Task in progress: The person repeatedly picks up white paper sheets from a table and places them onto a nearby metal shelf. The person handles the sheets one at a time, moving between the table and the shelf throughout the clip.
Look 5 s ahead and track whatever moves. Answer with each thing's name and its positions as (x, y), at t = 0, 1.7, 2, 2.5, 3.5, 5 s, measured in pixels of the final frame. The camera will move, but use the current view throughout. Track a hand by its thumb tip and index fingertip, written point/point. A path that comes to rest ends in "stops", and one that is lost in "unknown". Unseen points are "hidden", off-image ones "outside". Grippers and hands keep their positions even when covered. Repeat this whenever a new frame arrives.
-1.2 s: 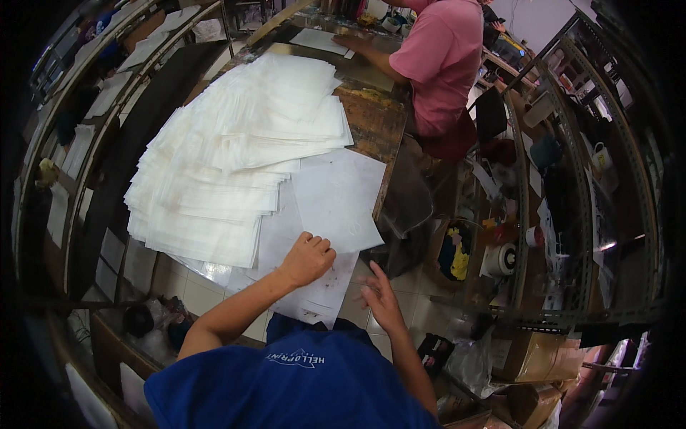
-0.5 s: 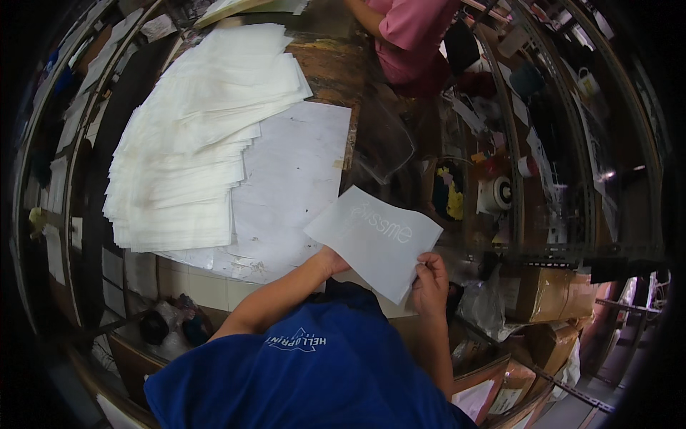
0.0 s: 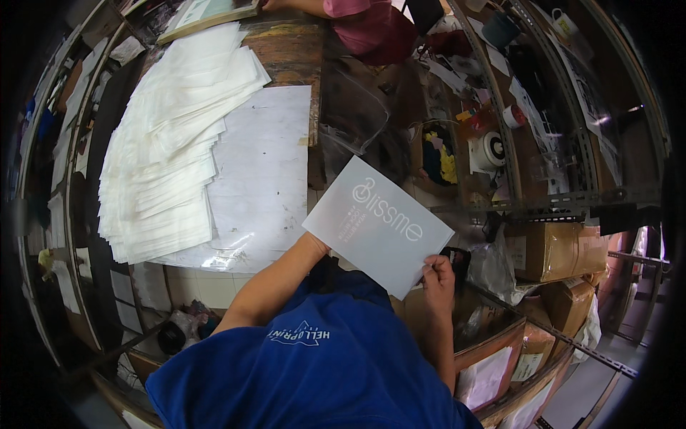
white printed sheet: (377, 226) (464, 406) (472, 397) hidden hidden hidden
white printed sheet: hidden hidden hidden (230, 84) (417, 230) (488, 373)
left hand: (341, 190)/(363, 186) (303, 194)/(287, 171) (279, 211)/(262, 188) (264, 194)/(258, 178) (377, 263)/(381, 258) (306, 236)/(311, 229)
right hand: (427, 267)/(427, 261) outside (469, 415)/(469, 419) (471, 270)/(472, 265) (389, 251)/(385, 254) (463, 386)/(458, 390)

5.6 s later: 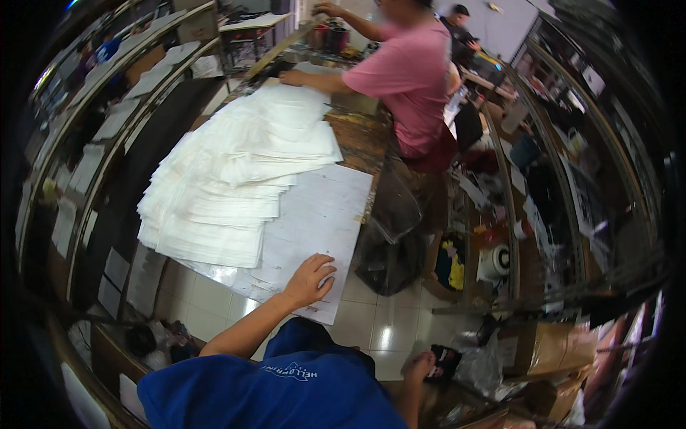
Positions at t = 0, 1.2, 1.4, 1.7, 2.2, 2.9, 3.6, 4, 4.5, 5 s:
white printed sheet: (308, 145) (327, 158) (329, 161) (326, 194) (345, 269) (418, 384) outside outside hidden hidden
left hand: (330, 281)/(333, 271) (309, 189)/(308, 184) (316, 190)/(313, 188) (325, 227)/(322, 225) (343, 322)/(339, 319) (324, 270)/(320, 267) (320, 260)/(309, 252) (312, 264)/(306, 261) (323, 271)/(324, 266) (293, 165)/(296, 155)
right hand: (428, 352)/(427, 351) (377, 338)/(375, 341) (377, 333)/(374, 334) (372, 299)/(369, 299) (367, 315)/(367, 314) (427, 413)/(429, 415) outside outside (450, 421)/(455, 419) (399, 350)/(399, 347)

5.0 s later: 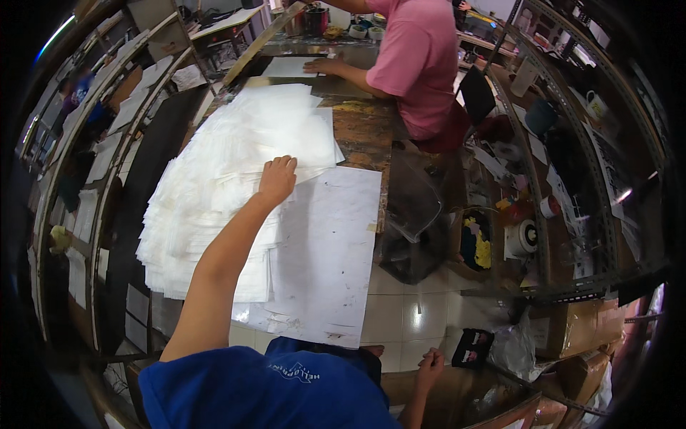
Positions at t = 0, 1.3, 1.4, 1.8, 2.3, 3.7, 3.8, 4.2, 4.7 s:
white printed sheet: (304, 142) outside outside outside stops
white printed sheet: hidden hidden hidden hidden hidden (297, 189) (307, 192) (332, 208) (378, 390)
left hand: (292, 174)/(294, 163) (384, 331)/(392, 327) (378, 317)/(384, 314) (356, 304)/(362, 301) (348, 312)/(355, 309) (295, 219)/(296, 207) (296, 224)/(298, 217) (306, 222)/(304, 221) (334, 393)/(339, 392)
right hand: (432, 354)/(431, 350) outside outside outside outside (409, 356)/(409, 353) (406, 360)/(407, 357) (384, 354)/(387, 349) (360, 395)/(360, 393)

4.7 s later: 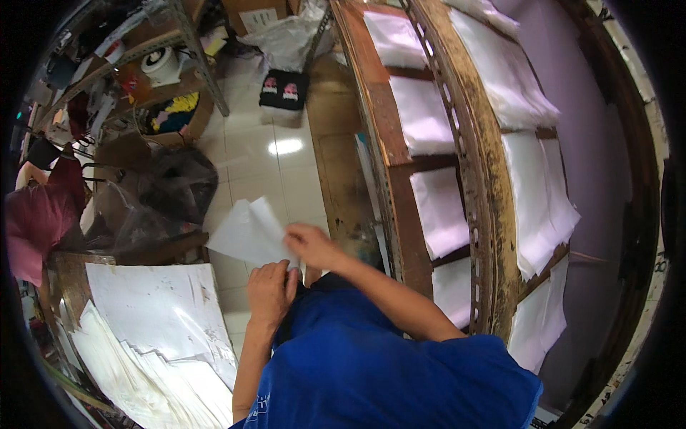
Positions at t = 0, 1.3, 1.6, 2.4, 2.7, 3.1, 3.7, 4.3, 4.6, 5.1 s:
white printed sheet: (252, 233) (485, 198) (473, 199) hidden hidden hidden hidden hidden hidden hidden
white printed sheet: hidden hidden hidden hidden hidden (98, 366) (98, 336) (133, 340) (157, 362) (217, 339)
left hand: (288, 274)/(283, 269) (224, 320)/(204, 305) (230, 321)/(209, 305) (228, 316)/(212, 302) (204, 332)/(187, 326) (179, 348)/(168, 343) (129, 346)/(118, 343) (170, 340)/(168, 336) (233, 363)/(226, 356) (192, 311)/(198, 290)
right hand: (289, 238)/(290, 236) (503, 229)/(506, 231) (436, 217)/(437, 211) (285, 258)/(281, 254) (277, 264)/(274, 260) (256, 274)/(253, 268) (274, 281)/(272, 274) (218, 338)/(199, 316) (203, 318)/(198, 309) (294, 295)/(289, 294)

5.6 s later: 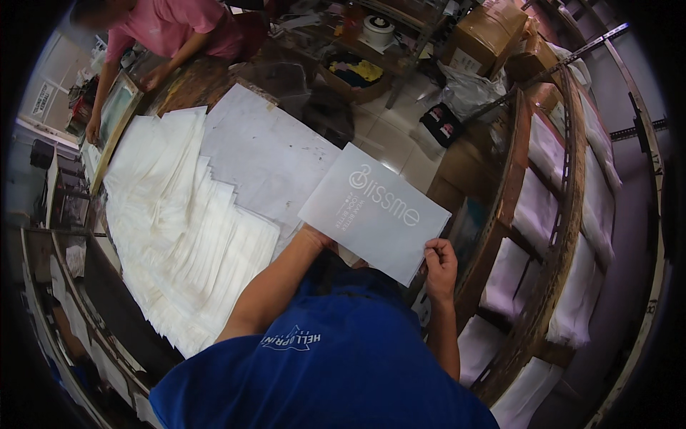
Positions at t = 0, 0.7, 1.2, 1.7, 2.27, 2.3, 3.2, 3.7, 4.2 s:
white printed sheet: (374, 212) (509, 252) (502, 276) stops
white printed sheet: hidden hidden hidden hidden (194, 140) (195, 135) (416, 294) (499, 355) (496, 364)
left hand: (330, 181)/(356, 178) (266, 189)/(279, 188) (264, 189)/(274, 187) (265, 192)/(276, 193) (216, 166)/(213, 164) (216, 164)/(214, 164) (382, 329)/(386, 321) (338, 326)/(340, 319) (336, 325)/(339, 319)
right hand: (429, 249)/(428, 246) (509, 287)/(507, 287) (501, 306)/(498, 307) (511, 304)/(512, 305) (444, 215)/(444, 211) (436, 216)/(436, 213) (440, 324)/(442, 320) (489, 383)/(485, 384) (484, 387)/(483, 390)

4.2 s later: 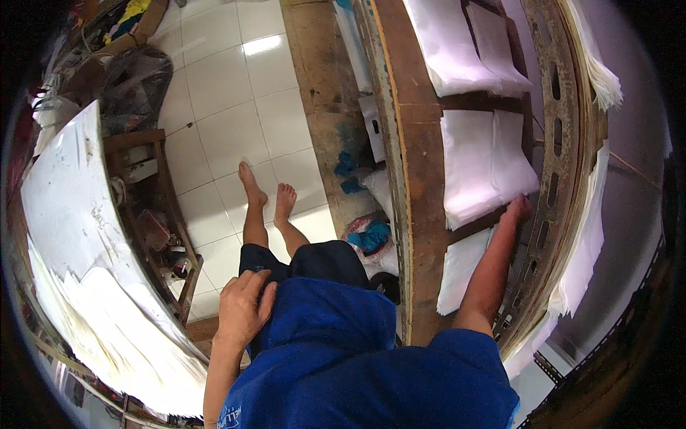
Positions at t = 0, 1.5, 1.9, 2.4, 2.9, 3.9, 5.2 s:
white printed sheet: hidden (41, 276) (40, 229) (226, 187) (444, 129) (444, 149) hidden
left hand: (274, 286)/(269, 276) (56, 260)/(54, 259) (63, 233)/(62, 230) (278, 243)/(276, 233) (314, 277)/(309, 262) (293, 285)/(285, 271) (62, 286)/(55, 284)
right hand: (519, 191)/(520, 193) (235, 144)/(235, 137) (208, 198)/(208, 187) (284, 204)/(287, 196) (481, 181)/(480, 178) (465, 188)/(464, 187) (319, 120)/(314, 105)

